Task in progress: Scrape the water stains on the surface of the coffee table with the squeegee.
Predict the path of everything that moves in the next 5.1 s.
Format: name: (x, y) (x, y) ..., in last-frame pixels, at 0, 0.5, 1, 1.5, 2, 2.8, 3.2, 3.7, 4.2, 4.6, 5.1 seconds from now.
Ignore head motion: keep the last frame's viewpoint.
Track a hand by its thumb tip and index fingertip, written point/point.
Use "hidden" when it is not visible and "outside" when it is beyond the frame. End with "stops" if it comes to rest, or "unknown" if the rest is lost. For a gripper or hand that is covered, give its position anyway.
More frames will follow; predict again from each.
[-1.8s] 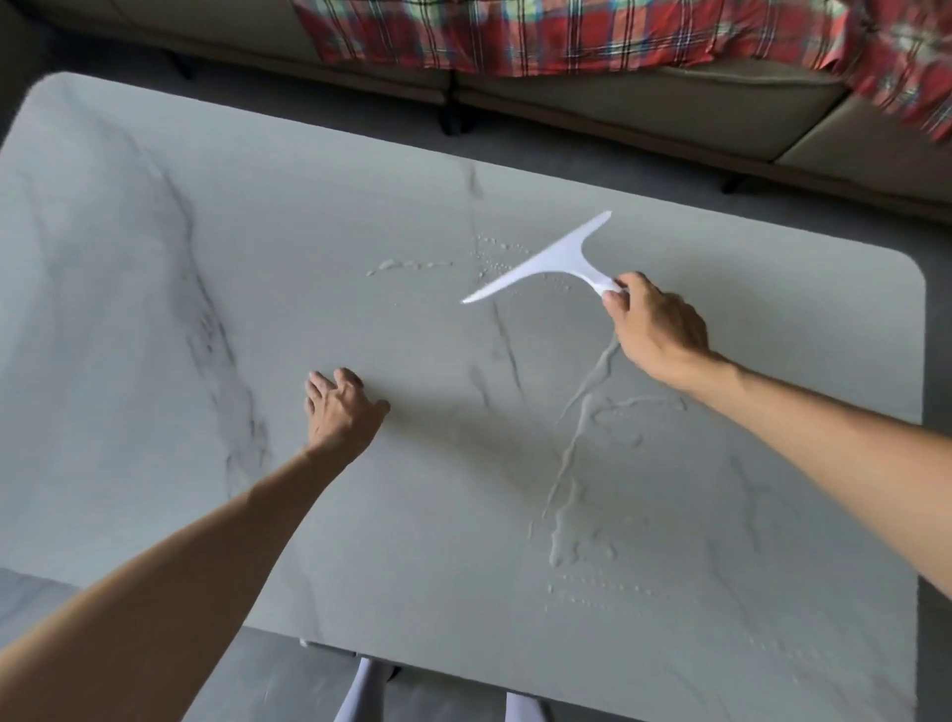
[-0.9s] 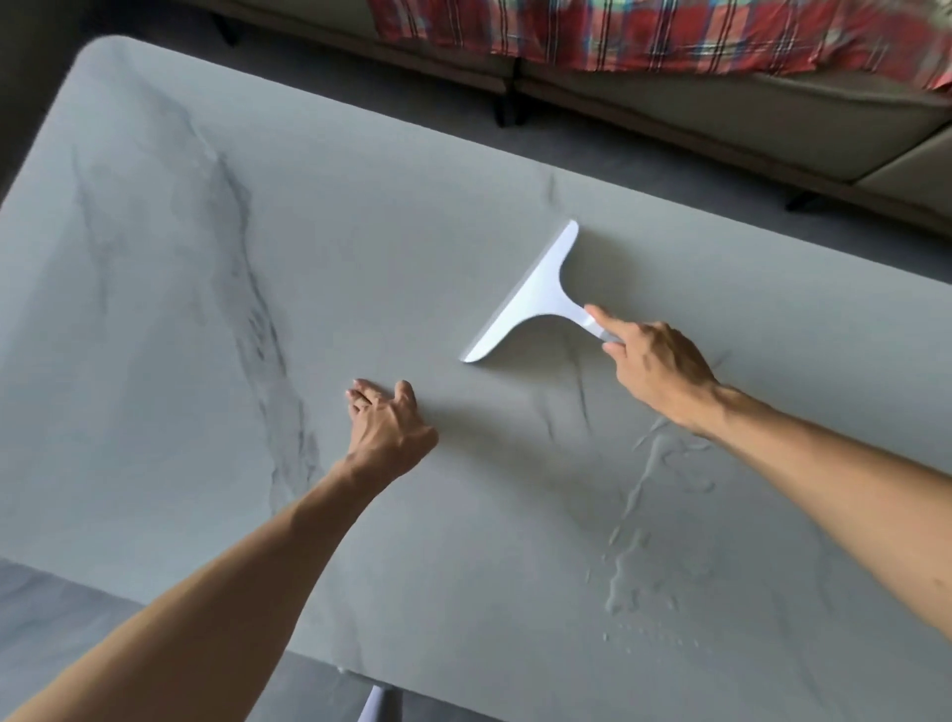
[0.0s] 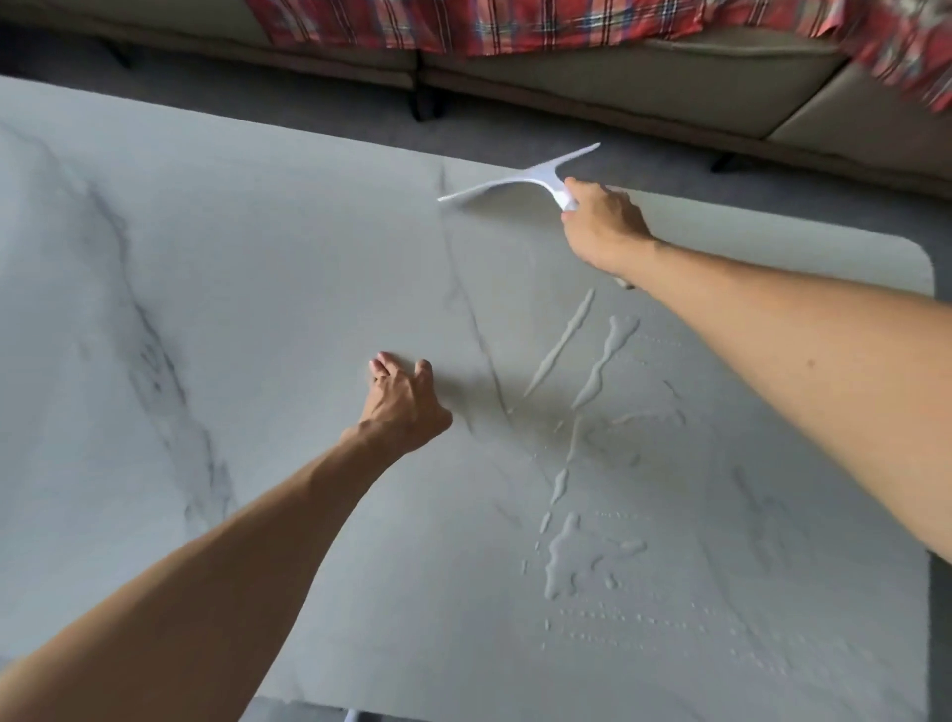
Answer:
white plastic squeegee: (546, 177) (673, 381) (720, 235) (759, 290) (606, 292) (716, 492) (491, 628) (642, 551) (627, 626) (536, 712) (695, 696)
left hand: (427, 412)/(417, 388) (442, 420)/(430, 393) (480, 445)/(473, 416) (483, 448)/(473, 417) (479, 456)/(471, 422) (461, 610)/(463, 581) (402, 608)/(399, 593) (494, 643)/(487, 599) (464, 629)/(462, 620) (454, 685)/(448, 644) (518, 662)/(514, 617)
right hand: (580, 224)/(573, 205) (726, 446)/(711, 400) (733, 279)/(724, 270) (771, 322)/(764, 323) (628, 354)/(623, 311) (766, 565)/(746, 505) (555, 657)/(530, 612) (712, 578)/(686, 541) (685, 665)/(660, 617) (607, 718)/(580, 682) (779, 716)/(742, 674)

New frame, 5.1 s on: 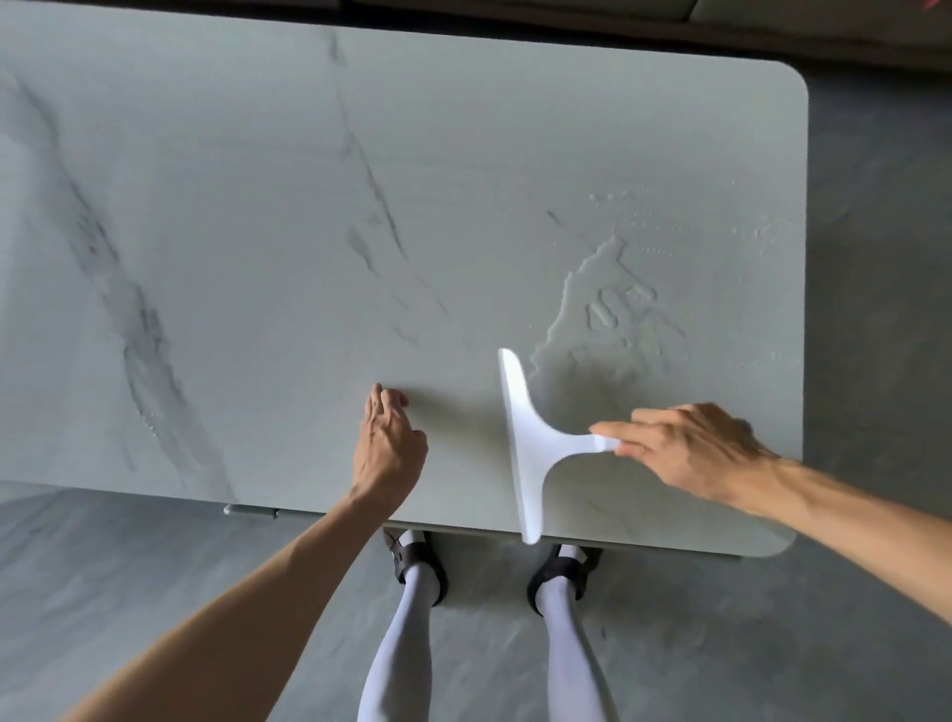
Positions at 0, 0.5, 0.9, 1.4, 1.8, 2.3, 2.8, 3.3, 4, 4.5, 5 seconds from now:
white plastic squeegee: (549, 444) (527, 465) (614, 424) (358, 482) (424, 454) (644, 402) (707, 407) (600, 502) (644, 470) (555, 365) (712, 217)
left hand: (405, 441)/(404, 410) (429, 448)/(428, 417) (459, 446)/(455, 416) (294, 460)/(284, 439) (347, 466)/(343, 436) (533, 463)/(516, 435) (531, 468)/(521, 441) (521, 503)/(517, 475) (509, 445)/(520, 493) (485, 425)/(463, 399) (571, 357)/(542, 331)
right hand: (616, 445)/(590, 423) (586, 452)/(568, 438) (683, 424)/(661, 410) (407, 468)/(400, 460) (478, 449)/(460, 433) (713, 399)/(689, 382) (776, 406)/(747, 388) (665, 490)/(641, 474) (700, 447)/(679, 439) (605, 340)/(594, 339) (780, 225)/(763, 231)

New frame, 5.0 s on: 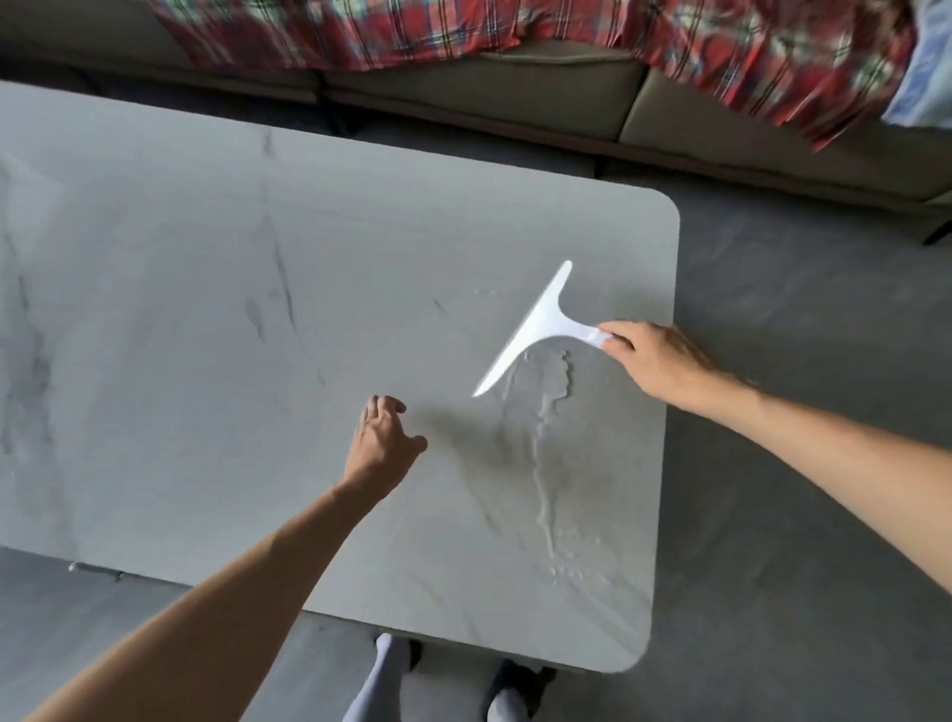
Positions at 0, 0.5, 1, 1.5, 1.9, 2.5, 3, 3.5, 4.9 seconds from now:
white plastic squeegee: (552, 323) (506, 171) (562, 301) (624, 203) (615, 300) (653, 248) (644, 266) (583, 285) (548, 367)
left hand: (421, 441)/(401, 411) (428, 393)/(418, 363) (433, 384)/(429, 364) (429, 386)/(428, 372) (427, 383)/(428, 371) (425, 389)/(426, 374) (423, 434)/(416, 409) (428, 440)/(423, 420) (365, 541)/(357, 514)
right hand: (605, 338)/(600, 340) (530, 200)/(524, 199) (616, 348)/(597, 315) (637, 233)/(629, 231) (638, 332)/(633, 320) (659, 281)/(650, 287) (652, 285)/(639, 302) (600, 337)/(595, 307) (562, 425)/(562, 388)

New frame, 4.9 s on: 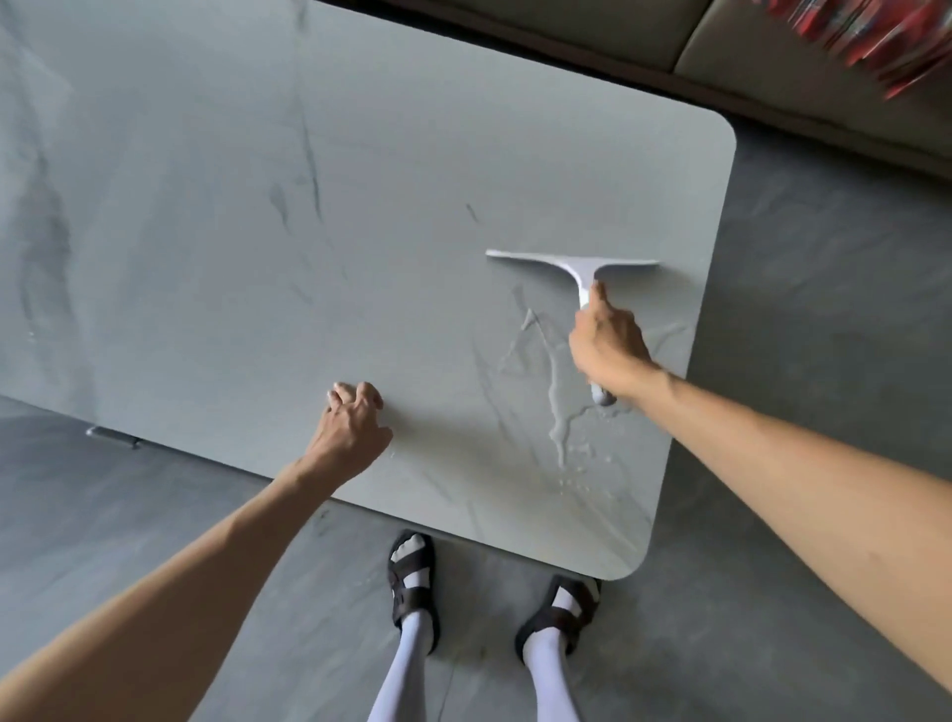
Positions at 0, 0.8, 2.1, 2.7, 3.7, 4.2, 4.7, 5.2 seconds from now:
white plastic squeegee: (585, 271) (407, 456) (503, 485) (566, 542) (712, 491) (781, 485) (540, 588) (602, 435)
left hand: (379, 433)/(372, 408) (315, 439)/(316, 480) (441, 449)/(438, 447) (503, 512)/(514, 490) (531, 515)/(521, 491) (524, 520)/(520, 494) (464, 519)/(461, 497) (520, 497)/(520, 468)
right hand: (593, 331)/(596, 297) (452, 467)/(424, 436) (562, 491)/(537, 467) (620, 540)/(590, 515) (767, 474)/(737, 463) (835, 469)/(811, 466) (580, 559)/(558, 549) (660, 427)/(639, 413)

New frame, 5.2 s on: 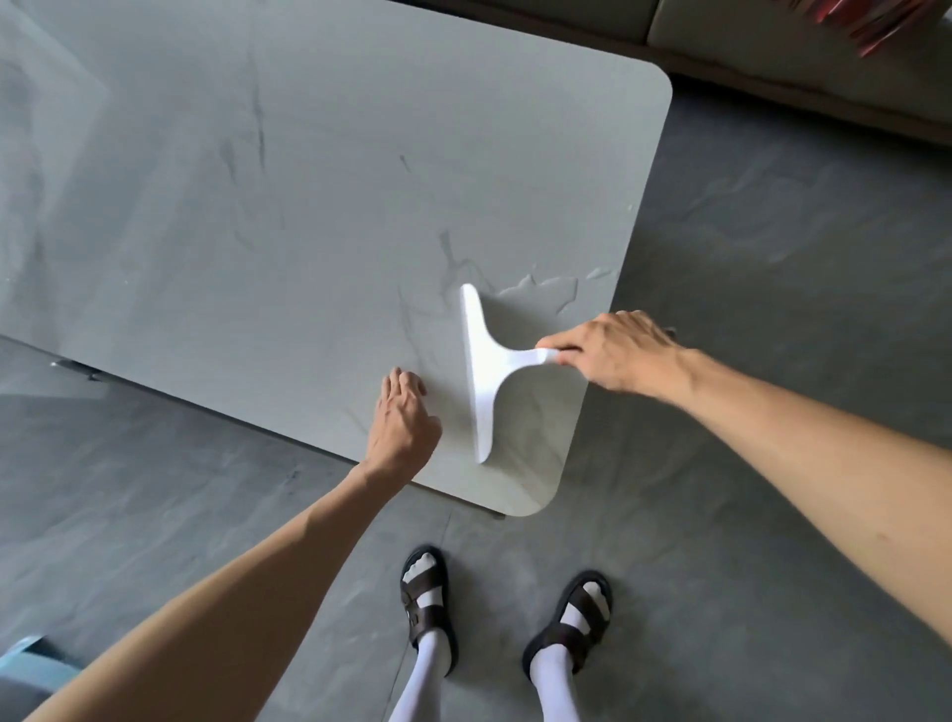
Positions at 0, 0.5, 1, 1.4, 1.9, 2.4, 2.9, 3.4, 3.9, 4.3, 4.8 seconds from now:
white plastic squeegee: (497, 362) (641, 347) (701, 211) (626, 108) (594, 244) (680, 192) (555, 236) (697, 324) (531, 260) (630, 418) (450, 461)
left hand: (422, 424)/(425, 397) (465, 414)/(458, 390) (476, 364)/(451, 341) (469, 371)/(453, 351) (468, 372)/(457, 353) (470, 386)/(456, 364) (466, 393)/(458, 373) (449, 409)/(438, 384) (400, 452)/(398, 428) (416, 437)/(407, 435) (387, 419)/(391, 431)
right hand: (549, 351)/(537, 342) (702, 352)/(693, 330) (722, 227)/(701, 250) (633, 137)/(616, 138) (649, 285)/(626, 252) (705, 200)/(691, 215) (588, 278)/(576, 248) (758, 348)/(734, 327) (547, 305)/(543, 284) (696, 442)/(672, 412) (496, 439)/(493, 434)

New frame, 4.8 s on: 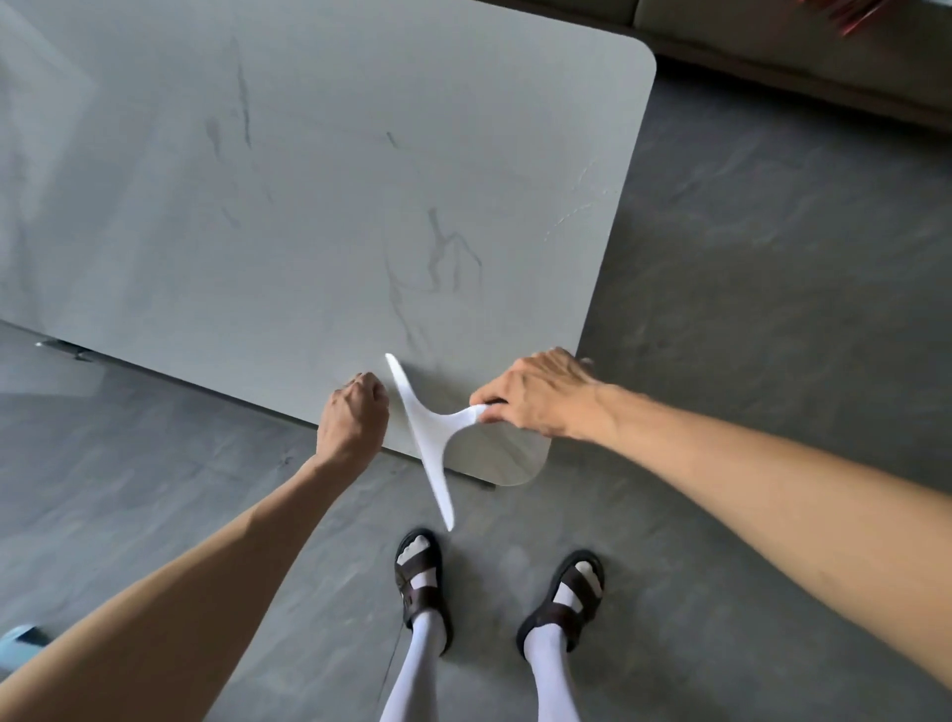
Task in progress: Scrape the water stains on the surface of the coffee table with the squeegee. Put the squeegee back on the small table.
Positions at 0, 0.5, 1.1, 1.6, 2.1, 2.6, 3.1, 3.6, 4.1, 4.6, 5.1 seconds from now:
white plastic squeegee: (439, 427) (686, 161) (607, 170) (635, 329) (578, 262) hidden hidden hidden outside outside outside
left hand: (376, 390)/(381, 402) (469, 368)/(455, 350) (472, 370)/(462, 352) (455, 376)/(447, 365) (405, 371)/(394, 407) outside unknown
right hand: (484, 404)/(482, 401) (735, 186)/(732, 218) (645, 210)/(627, 197) (708, 354)/(673, 344) (630, 293)/(625, 329) outside unknown

